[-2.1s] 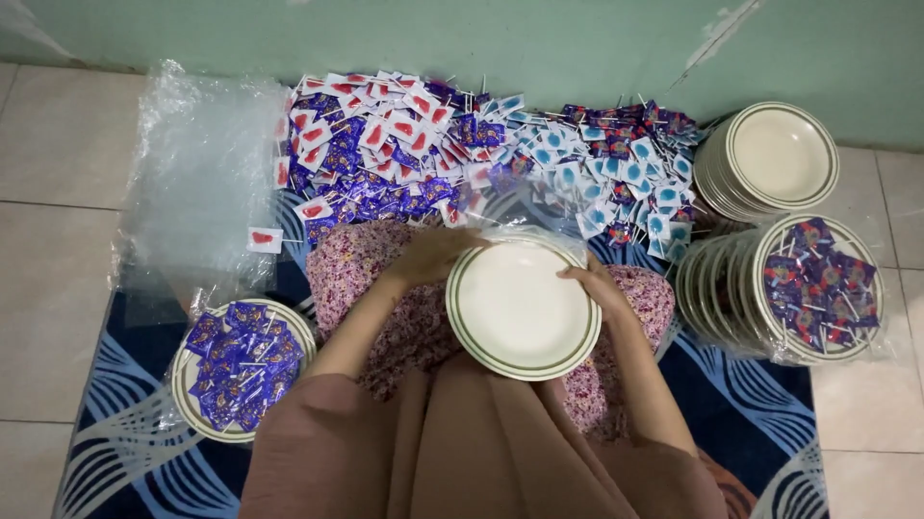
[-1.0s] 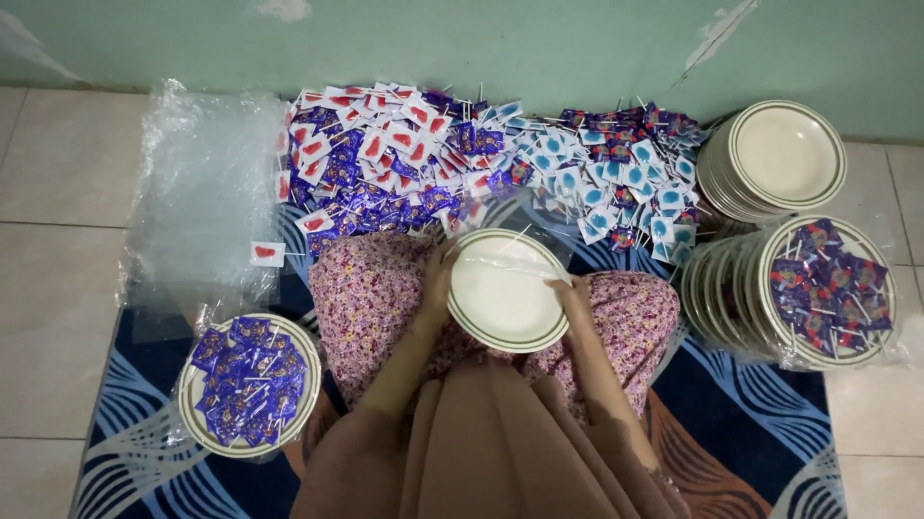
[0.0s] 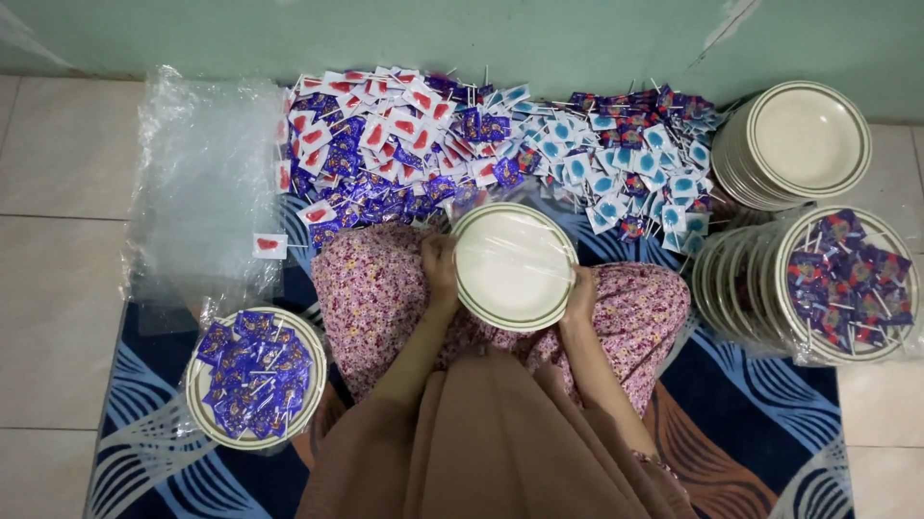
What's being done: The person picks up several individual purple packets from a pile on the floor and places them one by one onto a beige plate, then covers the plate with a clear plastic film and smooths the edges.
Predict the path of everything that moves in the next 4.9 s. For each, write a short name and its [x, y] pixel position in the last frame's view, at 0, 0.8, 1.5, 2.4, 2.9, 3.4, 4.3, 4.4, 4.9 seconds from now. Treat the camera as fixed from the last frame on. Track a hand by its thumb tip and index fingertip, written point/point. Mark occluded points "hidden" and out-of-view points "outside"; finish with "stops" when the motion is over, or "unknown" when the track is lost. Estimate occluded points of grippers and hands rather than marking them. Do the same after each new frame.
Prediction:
beige plate with green rim: [514, 267] [518, 251] [515, 255] [520, 215] [518, 226] [526, 249] stops
left hand: [455, 237]/[446, 236] [498, 269]/[464, 235] [485, 255]/[473, 246] [438, 96]/[421, 76] [441, 152]/[420, 132] [434, 203]/[422, 186] [409, 199]/[413, 183] [416, 194]/[424, 191] [429, 198]/[425, 210]
right hand: [571, 265]/[565, 262] [560, 288]/[575, 288] [552, 267]/[560, 270] [562, 265]/[574, 254] [566, 270]/[577, 260] [565, 263]/[577, 257] [562, 258]/[575, 248] stops

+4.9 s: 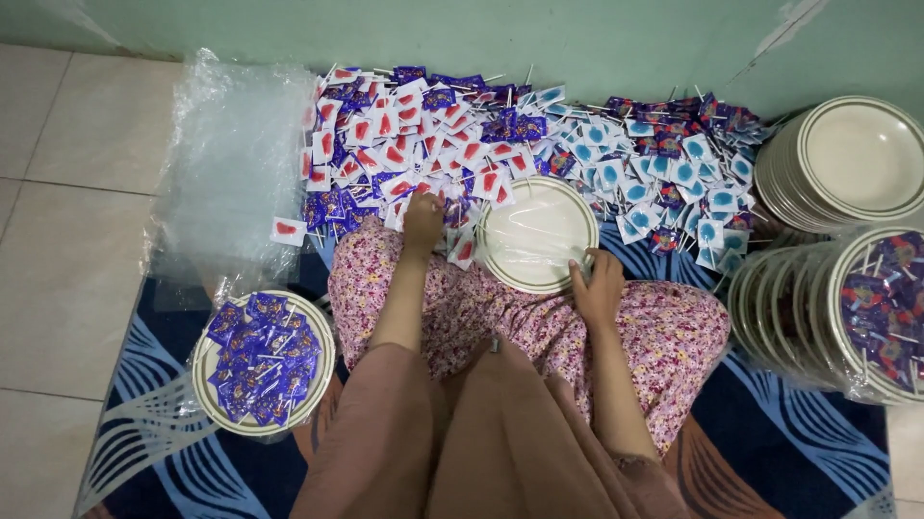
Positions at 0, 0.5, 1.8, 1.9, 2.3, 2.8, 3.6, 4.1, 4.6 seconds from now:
bunch of purple lollipop packets: [430, 193] [535, 271] [538, 253] [535, 252] [527, 217] stops
bunch of purple lollipop packets: hidden hidden hidden hidden hidden hidden [443, 231] [466, 232] [510, 281]
left hand: [444, 193]/[439, 205] [517, 275]/[516, 264] [523, 279]/[518, 256] [518, 276]/[515, 257] [515, 282]/[519, 265] [501, 291]/[498, 273] [458, 253]/[443, 232] [467, 228]/[451, 217] [515, 297]/[505, 272]
right hand: [570, 262]/[587, 251] [533, 284]/[530, 277] [536, 289]/[541, 275] [533, 287]/[536, 284] [521, 291]/[525, 271] [563, 295]/[570, 280] [562, 282]/[563, 276] [562, 280]/[560, 273] [513, 293]/[520, 265]

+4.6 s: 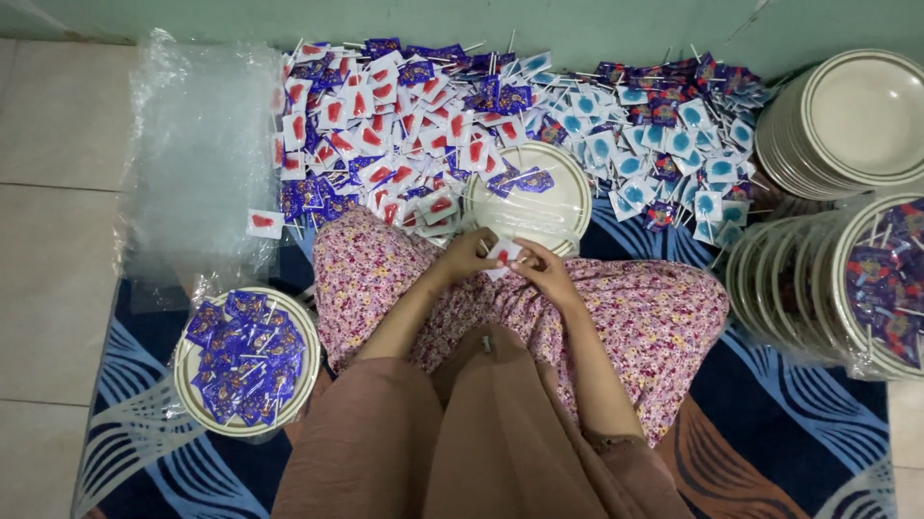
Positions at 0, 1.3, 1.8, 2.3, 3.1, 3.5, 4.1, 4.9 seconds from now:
bunch of purple lollipop packets: [504, 257] [530, 213] [527, 189] stops
left hand: [512, 272]/[500, 247] [506, 251]/[498, 230] [506, 254]/[503, 236] [434, 212]/[438, 198] [439, 250]/[443, 195] [444, 237]/[452, 204] [459, 237]/[443, 201] [447, 234]/[440, 207]
right hand: [509, 268]/[516, 239] [517, 249]/[536, 251] [517, 249]/[530, 248] [553, 255]/[551, 251] [541, 251]/[540, 247] stops

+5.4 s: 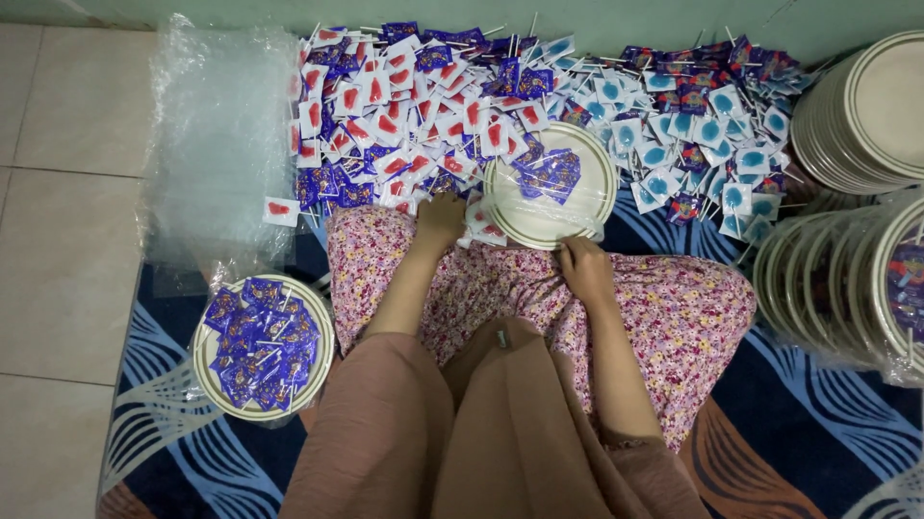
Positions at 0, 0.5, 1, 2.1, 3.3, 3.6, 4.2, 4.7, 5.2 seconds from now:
clear plastic bag: [550, 180] [550, 180] [550, 180] [550, 180] [557, 185] [555, 188] [558, 194] [556, 201] [559, 202]
bunch of purple lollipop packets: [446, 190] [449, 192] [441, 187] [552, 237] [559, 239] [566, 248] [553, 225] [560, 210] [560, 210]
left hand: [463, 227]/[460, 210] [457, 228]/[462, 212] [445, 207]/[451, 206] [520, 246]/[521, 241] [531, 257]/[545, 237] [538, 257]/[540, 232] [543, 259]/[548, 242] [548, 261]/[531, 235] [537, 256]/[534, 245]
right hand: [561, 246]/[559, 243] [561, 246]/[560, 244] [564, 247]/[562, 244] [561, 250]/[567, 227] [565, 240]/[583, 232] [573, 246]/[589, 237] [542, 258]/[552, 239] [540, 239]/[566, 245] [551, 256]/[561, 247]

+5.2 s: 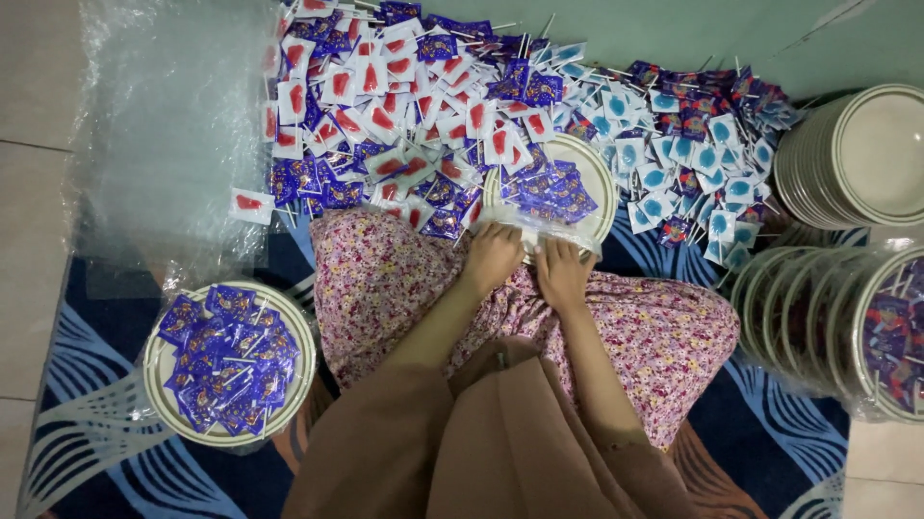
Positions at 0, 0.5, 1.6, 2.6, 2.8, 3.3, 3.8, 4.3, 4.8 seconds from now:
bunch of purple lollipop packets: hidden hidden [434, 171] [517, 231] [515, 231] [520, 241] [533, 243] [533, 227] [540, 200]
left hand: [520, 246]/[518, 235] [402, 182]/[404, 183] [445, 220]/[444, 172] [527, 232]/[510, 201] [533, 241]/[515, 218] [534, 249]/[517, 230] [517, 224]/[506, 218] [516, 237]/[513, 210] [519, 237]/[513, 207]
right hand: [536, 248]/[545, 238] [530, 241]/[540, 225] [555, 250]/[555, 246] [536, 262]/[536, 241] [528, 275]/[532, 248] [536, 253]/[539, 237] [550, 260]/[564, 240] [533, 252]/[541, 240] [526, 243]/[545, 224]

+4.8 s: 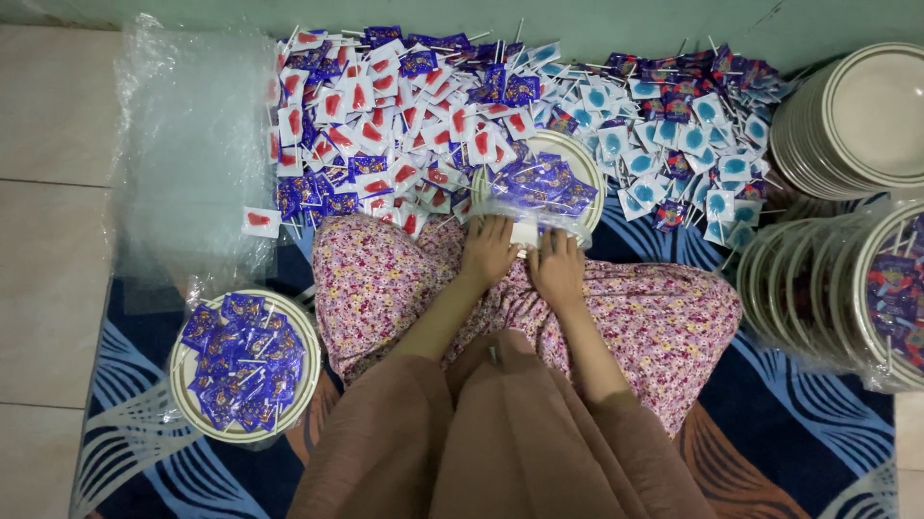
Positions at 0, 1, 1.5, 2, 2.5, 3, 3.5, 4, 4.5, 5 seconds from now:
bunch of purple lollipop packets: hidden hidden hidden [410, 168] [416, 167] [442, 173] [516, 241] [535, 253] [542, 237] [531, 232]
left hand: [521, 244]/[512, 216] [504, 236]/[484, 214] [422, 226]/[389, 177] [414, 186]/[416, 180] [412, 169]/[399, 149] [445, 173]/[444, 174] [514, 246]/[503, 211] [512, 244]/[507, 237] [516, 236]/[516, 230] [521, 248]/[519, 229]
right hand: [527, 249]/[545, 229] [536, 243]/[542, 223] [534, 243]/[547, 211] [530, 244]/[546, 215] [530, 245]/[546, 215] [534, 245]/[535, 232] [531, 247]/[533, 238] [567, 248]/[564, 250] [543, 254]/[552, 237] [529, 250]/[541, 232]

